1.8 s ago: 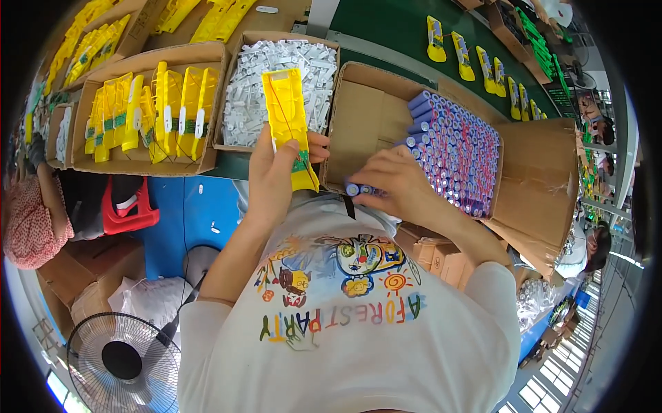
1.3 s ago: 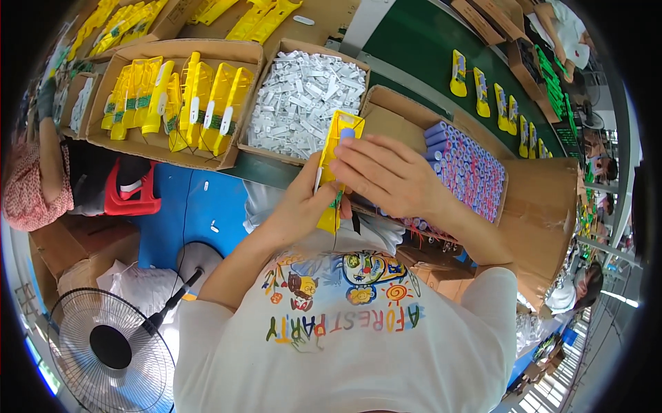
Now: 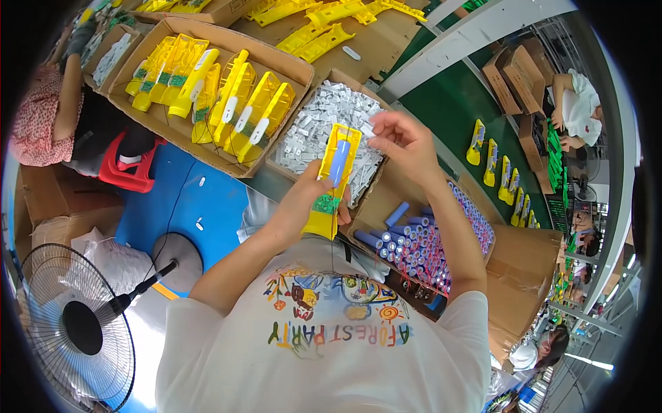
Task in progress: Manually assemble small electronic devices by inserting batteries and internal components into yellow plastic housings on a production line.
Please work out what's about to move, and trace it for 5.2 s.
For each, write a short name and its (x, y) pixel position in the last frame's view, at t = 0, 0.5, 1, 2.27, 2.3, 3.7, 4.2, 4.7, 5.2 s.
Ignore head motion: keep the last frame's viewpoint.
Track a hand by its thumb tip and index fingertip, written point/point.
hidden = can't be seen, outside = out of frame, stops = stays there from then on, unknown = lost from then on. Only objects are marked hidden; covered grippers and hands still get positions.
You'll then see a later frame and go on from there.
yellow plastic housing: (333, 178) (368, 181) (392, 182) (476, 134) stops
yellow plastic housing: (235, 102) (235, 102) (235, 102) (211, 80) (210, 82) (371, 177) (365, 182) (366, 195) (360, 171)
purple cylindrical battery: (338, 163) (374, 169) (401, 168) (478, 130) stops
purple cylindrical battery: hidden hidden hidden hidden hidden hidden (393, 216) (420, 184) (366, 171)
small white plastic piece: (367, 131) (375, 133) (417, 133) hidden hidden hidden hidden hidden hidden
left hand: (335, 181)/(341, 172) (375, 188)/(376, 174) (402, 183)/(409, 166) (228, 113)/(219, 86) (229, 112)/(218, 88) (370, 199)/(377, 171) (361, 197)/(372, 174) (367, 213)/(374, 184) (363, 200)/(362, 160)
right hand: (373, 143)/(372, 134) (383, 139)/(374, 129) (421, 136)/(413, 132) (442, 148)/(438, 136) (434, 163)/(429, 151) (377, 197)/(382, 190) (403, 214)/(395, 203) (403, 200)/(407, 171) (362, 175)/(375, 177)

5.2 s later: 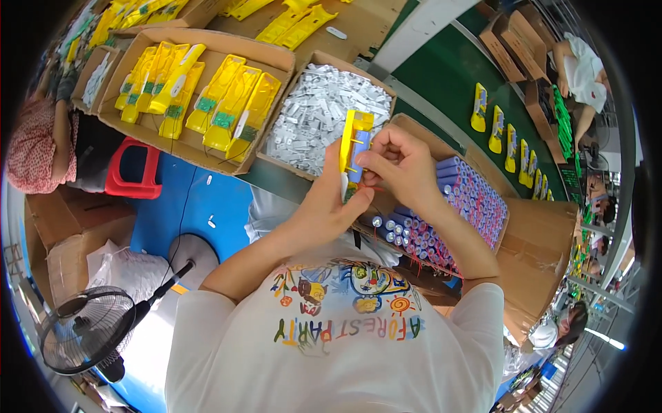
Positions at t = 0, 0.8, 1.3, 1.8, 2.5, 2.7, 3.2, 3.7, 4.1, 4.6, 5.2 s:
yellow plastic housing: (355, 155) (325, 164) (423, 118) (488, 116) stops
yellow plastic housing: (253, 117) (253, 117) (253, 117) (268, 105) (347, 141) (350, 154) (346, 154) (304, 152) (330, 159) (475, 86) (480, 116)
yellow plastic housing: (214, 94) (214, 94) (214, 94) (214, 94) (214, 94) (214, 94) (214, 94) (214, 94) (214, 94) (231, 100) (346, 144)
purple cylindrical battery: (359, 155) (330, 146) (440, 107) (458, 107) (484, 108) (484, 108) (484, 108) (484, 108) (484, 108) hidden hidden
purple cylindrical battery: hidden hidden hidden (384, 197) (379, 208) (388, 160) (349, 143) (304, 137) (333, 142) (484, 79) (478, 109)
left hand: (361, 186)/(357, 143) (338, 164)/(336, 140) (321, 112)/(332, 108) (284, 107)/(284, 86) (357, 156)/(355, 133) (355, 170)/(357, 142) (353, 176)/(350, 136) (314, 163)/(307, 136) (342, 161)/(340, 146) (219, 110)/(209, 88) (357, 175)/(354, 136)
right hand: (357, 159)/(372, 159) (343, 119)/(342, 118) (456, 80)/(447, 72) (435, 72)/(434, 47) (383, 187)/(381, 175) (397, 183)/(391, 169) (349, 160)/(357, 154) (341, 112)/(345, 101) (355, 110)/(358, 107) (495, 70)/(493, 67) (382, 160)/(379, 141)

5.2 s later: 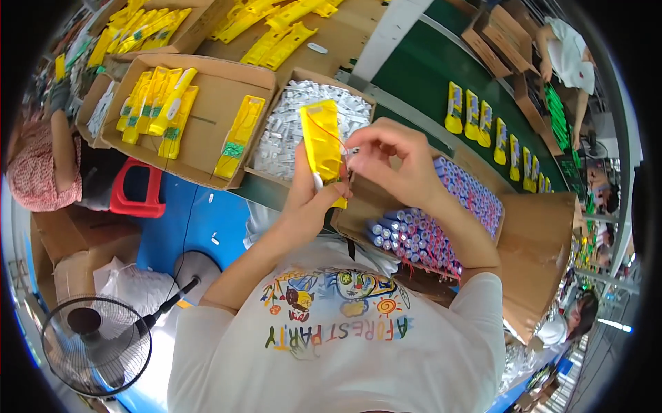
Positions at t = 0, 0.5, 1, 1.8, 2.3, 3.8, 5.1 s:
yellow plastic housing: (324, 152) (323, 168) (339, 192) (299, 170) (293, 169) (454, 107) (454, 107)
yellow plastic housing: (239, 136) (239, 136) (239, 136) (239, 136) (239, 136) (222, 102) (352, 167)
purple cylindrical battery: hidden (375, 235) (345, 172) (304, 146) (299, 153) hidden (459, 104)
left hand: (337, 180)/(332, 144) (335, 182)/(331, 161) (349, 209)/(349, 174) (315, 190)/(312, 154) (302, 184)/(298, 148) (244, 134)/(230, 103) (355, 178)/(358, 156)
right hand: (358, 164)/(355, 146) (377, 243)/(371, 224) (356, 216)/(339, 192) (315, 182)/(292, 156) (332, 127)/(333, 117) (446, 65)/(449, 64) (356, 193)/(361, 189)

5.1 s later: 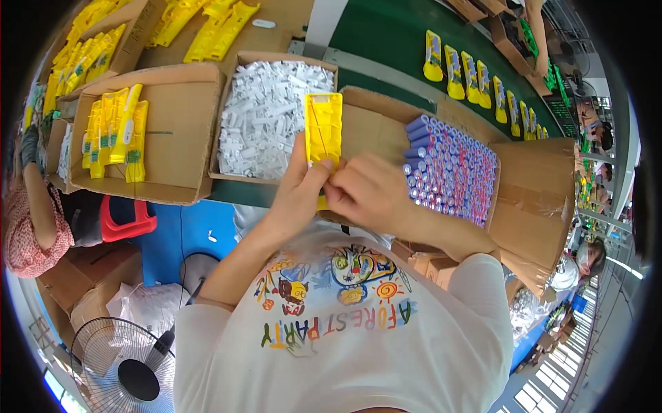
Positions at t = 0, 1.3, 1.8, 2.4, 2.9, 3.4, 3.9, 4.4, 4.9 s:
yellow plastic housing: (324, 145) (255, 162) (292, 161) (301, 155) (345, 151) (434, 53) stops
yellow plastic housing: (126, 123) (126, 123) (126, 123) (126, 123) (126, 123) (119, 132) (124, 118) (96, 152) (298, 140)
purple cylindrical battery: hidden (250, 140) (297, 141) (303, 139) (360, 129) (435, 47) stops
small white plastic piece: hidden (287, 101) (273, 105) (284, 107) hidden hidden hidden hidden hidden
left hand: (327, 159)/(327, 132) (255, 177)/(251, 142) (279, 163)/(288, 141) (291, 165)/(293, 140) (320, 170)/(329, 141) (150, 160)/(119, 145) (109, 160)/(84, 125) (125, 164)/(119, 146) (313, 182)/(306, 131)
right hand: (332, 174)/(337, 169) (296, 105)/(292, 102) (277, 102)/(275, 92) (301, 106)/(303, 102) (351, 88)/(337, 81) (436, 14)/(433, 9) (394, 101)/(382, 92) (359, 148)/(346, 135) (328, 163)/(315, 156)

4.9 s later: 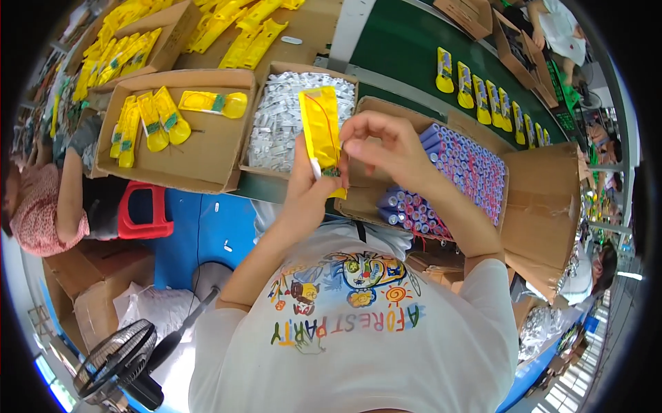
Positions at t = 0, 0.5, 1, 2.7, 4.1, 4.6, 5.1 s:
yellow plastic housing: (324, 139) (331, 158) (347, 190) (280, 153) (322, 163) (321, 164) (359, 132)
purple cylindrical battery: hidden (390, 214) (388, 158) (279, 143) (327, 157) (324, 152) (366, 126)
small white plastic piece: hidden hidden hidden (332, 117) (347, 126) (328, 120) (367, 97)
left hand: (336, 176)/(331, 131) (336, 176)/(339, 157) (349, 199)/(358, 179) (301, 157)/(293, 138) (340, 174)/(334, 148) (333, 169)/(334, 159) (375, 150)/(364, 137)
right hand: (350, 155)/(339, 149) (393, 240)/(368, 195) (399, 187)/(395, 168) (334, 123)/(329, 107) (353, 130)/(364, 124) (341, 114)/(351, 113) (382, 99)/(388, 104)

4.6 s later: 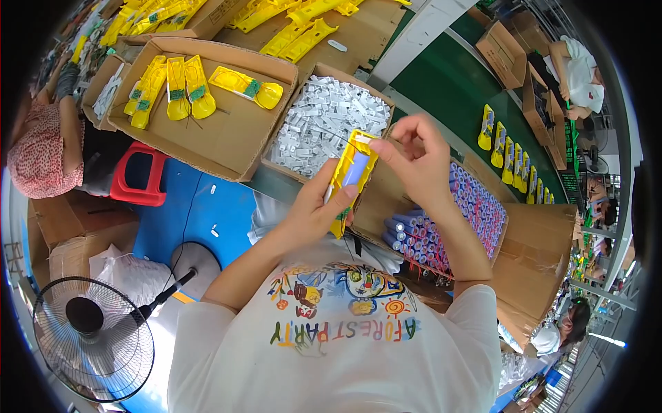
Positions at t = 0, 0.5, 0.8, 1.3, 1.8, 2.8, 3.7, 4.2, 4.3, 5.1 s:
yellow plastic housing: (350, 182) (391, 159) (435, 137) (482, 126) stops
yellow plastic housing: (245, 87) (245, 87) (245, 87) (220, 86) (344, 154) (380, 181) (365, 201) (289, 171) (295, 173) (302, 176)
purple cylindrical battery: (355, 170) (398, 154) (449, 121) (467, 122) (485, 123) stops
purple cylindrical battery: hidden hidden hidden hidden hidden hidden (378, 176) (286, 150) (292, 155) (301, 156)
small white plastic piece: (364, 139) (404, 126) hidden hidden hidden hidden hidden hidden hidden hidden
left hand: (358, 188)/(358, 178) (400, 179)/(390, 163) (391, 154)/(388, 128) (228, 104)/(194, 83) (346, 153)/(361, 145) (379, 194)/(379, 171) (374, 212)/(378, 183) (287, 175)/(292, 149) (292, 178)/(298, 153) (305, 175)/(306, 153)
right hand: (378, 137)/(387, 138) (417, 131)/(420, 137) (458, 96)/(449, 90) (463, 84)/(459, 79) (379, 199)/(363, 201) (380, 201)/(383, 200) (375, 229)/(363, 199) (340, 160)/(338, 152) (339, 163)/(338, 154) (346, 155)/(340, 145)

